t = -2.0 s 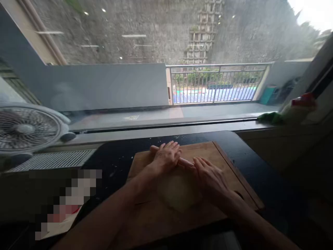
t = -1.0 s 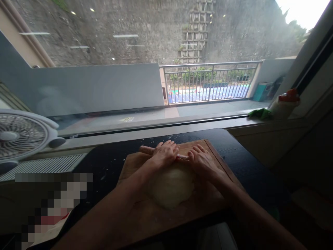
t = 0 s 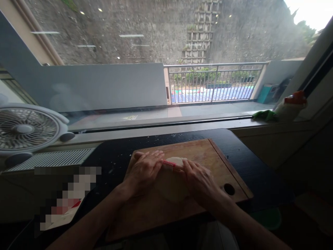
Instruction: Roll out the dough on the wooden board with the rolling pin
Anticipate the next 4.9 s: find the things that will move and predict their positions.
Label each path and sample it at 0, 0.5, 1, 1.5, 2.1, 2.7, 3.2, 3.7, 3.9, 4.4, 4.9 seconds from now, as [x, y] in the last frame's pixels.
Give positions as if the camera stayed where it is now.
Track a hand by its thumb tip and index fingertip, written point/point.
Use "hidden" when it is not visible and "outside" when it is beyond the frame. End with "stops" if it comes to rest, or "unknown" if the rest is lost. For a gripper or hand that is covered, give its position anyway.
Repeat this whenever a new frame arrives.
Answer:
wooden rolling pin with red and white label: [170, 165] [168, 167] [167, 170] [164, 172] [166, 173] [161, 176] [157, 183] [162, 178] [162, 170] [155, 174] [192, 169]
left hand: [162, 162]/[166, 154] [161, 157]/[163, 155] [166, 154]/[167, 152] [167, 154]/[168, 149] [170, 152]/[169, 148] [162, 159]/[162, 153] [153, 170]/[156, 161] [162, 163]/[163, 156] [161, 161]/[161, 156] [147, 169]/[149, 161] [177, 156]/[180, 153]
right hand: [184, 170]/[183, 163] [181, 168]/[181, 161] [179, 178]/[179, 168] [179, 190]/[172, 174] [181, 195]/[169, 176] [179, 198]/[164, 183] [175, 197]/[169, 182] [175, 183]/[171, 169] [175, 159]/[174, 156] [174, 171]/[177, 172] [224, 167]/[227, 171]

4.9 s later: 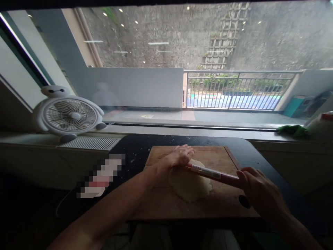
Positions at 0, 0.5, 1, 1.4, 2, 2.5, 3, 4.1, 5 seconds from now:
wooden rolling pin with red and white label: [206, 172] [206, 173] [204, 173] [203, 177] [202, 175] [203, 178] [202, 177] [201, 186] [211, 173]
left hand: [193, 157]/[195, 155] [192, 152]/[193, 151] [190, 152]/[192, 152] [191, 165]/[191, 157] [194, 158]/[194, 155] [188, 168]/[190, 158] [192, 161]/[192, 156] [189, 183]/[190, 168] [211, 149]/[209, 149]
right hand: [242, 176]/[244, 181] [241, 181]/[244, 188] [229, 182]/[237, 186] [232, 187]/[230, 188] [232, 189]/[226, 188] [233, 190]/[228, 189] [232, 188]/[223, 186] [228, 182]/[227, 185] [229, 190]/[217, 179]

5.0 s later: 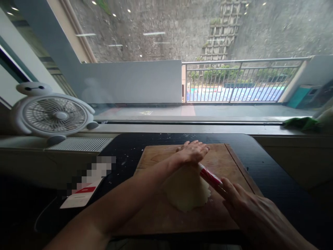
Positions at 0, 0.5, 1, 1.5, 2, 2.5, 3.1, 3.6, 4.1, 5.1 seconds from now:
wooden rolling pin with red and white label: [208, 176] [208, 178] [205, 178] [206, 176] [212, 171] [214, 169] [213, 169] [212, 181] [216, 179] [172, 160]
left hand: [209, 149]/[207, 148] [207, 148]/[204, 145] [203, 150]/[201, 146] [202, 151]/[200, 148] [205, 147]/[204, 146] [204, 145]/[203, 144] [200, 146]/[198, 144] [213, 152]/[209, 149] [220, 154]/[215, 148] [160, 173]/[160, 167]
right hand: [229, 200]/[216, 185] [232, 201]/[217, 182] [229, 198]/[221, 180] [236, 197]/[224, 178] [241, 191]/[230, 174] [243, 188]/[231, 172] [249, 193]/[230, 175] [234, 208]/[226, 186] [238, 210]/[229, 185] [179, 145]/[180, 145]

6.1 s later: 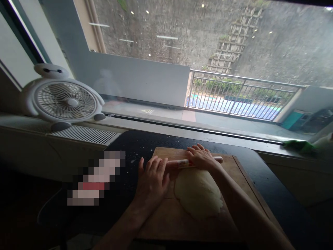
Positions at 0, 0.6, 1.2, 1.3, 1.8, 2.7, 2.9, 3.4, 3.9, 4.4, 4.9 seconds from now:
wooden rolling pin with red and white label: [182, 164] [180, 164] [179, 165] [179, 168] [181, 167] [181, 167] [176, 168] [175, 167] [183, 168] [187, 171] [185, 173]
right hand: [188, 153]/[187, 150] [183, 150]/[184, 148] [180, 153]/[180, 152] [183, 157]/[182, 155] [190, 156]/[189, 153] [187, 154]/[186, 154] [179, 156]/[179, 155] [174, 152]/[176, 151] [193, 157]/[192, 156] [202, 168]/[201, 161] [199, 177]/[198, 163]

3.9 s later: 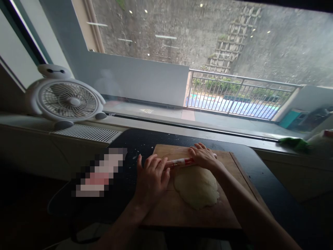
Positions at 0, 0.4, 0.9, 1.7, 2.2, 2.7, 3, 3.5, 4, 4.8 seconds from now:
wooden rolling pin with red and white label: [182, 162] [185, 165] [184, 167] [185, 164] [181, 170] [173, 181] [167, 181] [165, 185] [181, 181] [172, 185]
left hand: [168, 168]/[170, 159] [171, 170]/[172, 159] [167, 172]/[170, 159] [167, 170]/[171, 158] [166, 181]/[170, 168] [161, 202]/[164, 188] [160, 200]/[162, 187] [163, 208]/[163, 190] [173, 210]/[177, 187] [169, 213]/[168, 187]
right hand: [192, 152]/[190, 152] [200, 162]/[199, 157] [197, 170]/[196, 158] [199, 157]/[197, 155] [188, 163]/[188, 157] [175, 163]/[176, 162] [165, 158]/[166, 156] [168, 165]/[165, 159] [186, 163]/[185, 159] [163, 160]/[166, 157]

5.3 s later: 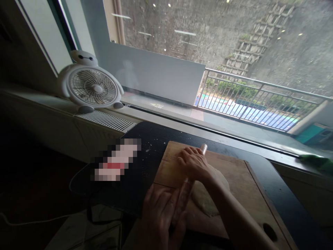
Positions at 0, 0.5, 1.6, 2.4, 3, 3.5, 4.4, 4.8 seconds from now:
wooden rolling pin with red and white label: [186, 187] [191, 191] [191, 191] [186, 187] [185, 192] [201, 193] [207, 178] [202, 209]
left hand: [181, 216]/[184, 192] [183, 221]/[186, 197] [183, 221]/[185, 196] [182, 221]/[182, 195] [183, 222]/[181, 196] [196, 233]/[194, 205] [198, 160]/[198, 161] [185, 186]/[189, 173]
right hand: [180, 157]/[182, 157] [184, 160]/[184, 159] [182, 161]/[183, 160] [175, 158]/[178, 158] [176, 161]/[178, 160] [201, 171]/[200, 161] [222, 197]/[217, 177] [235, 238]/[226, 214]

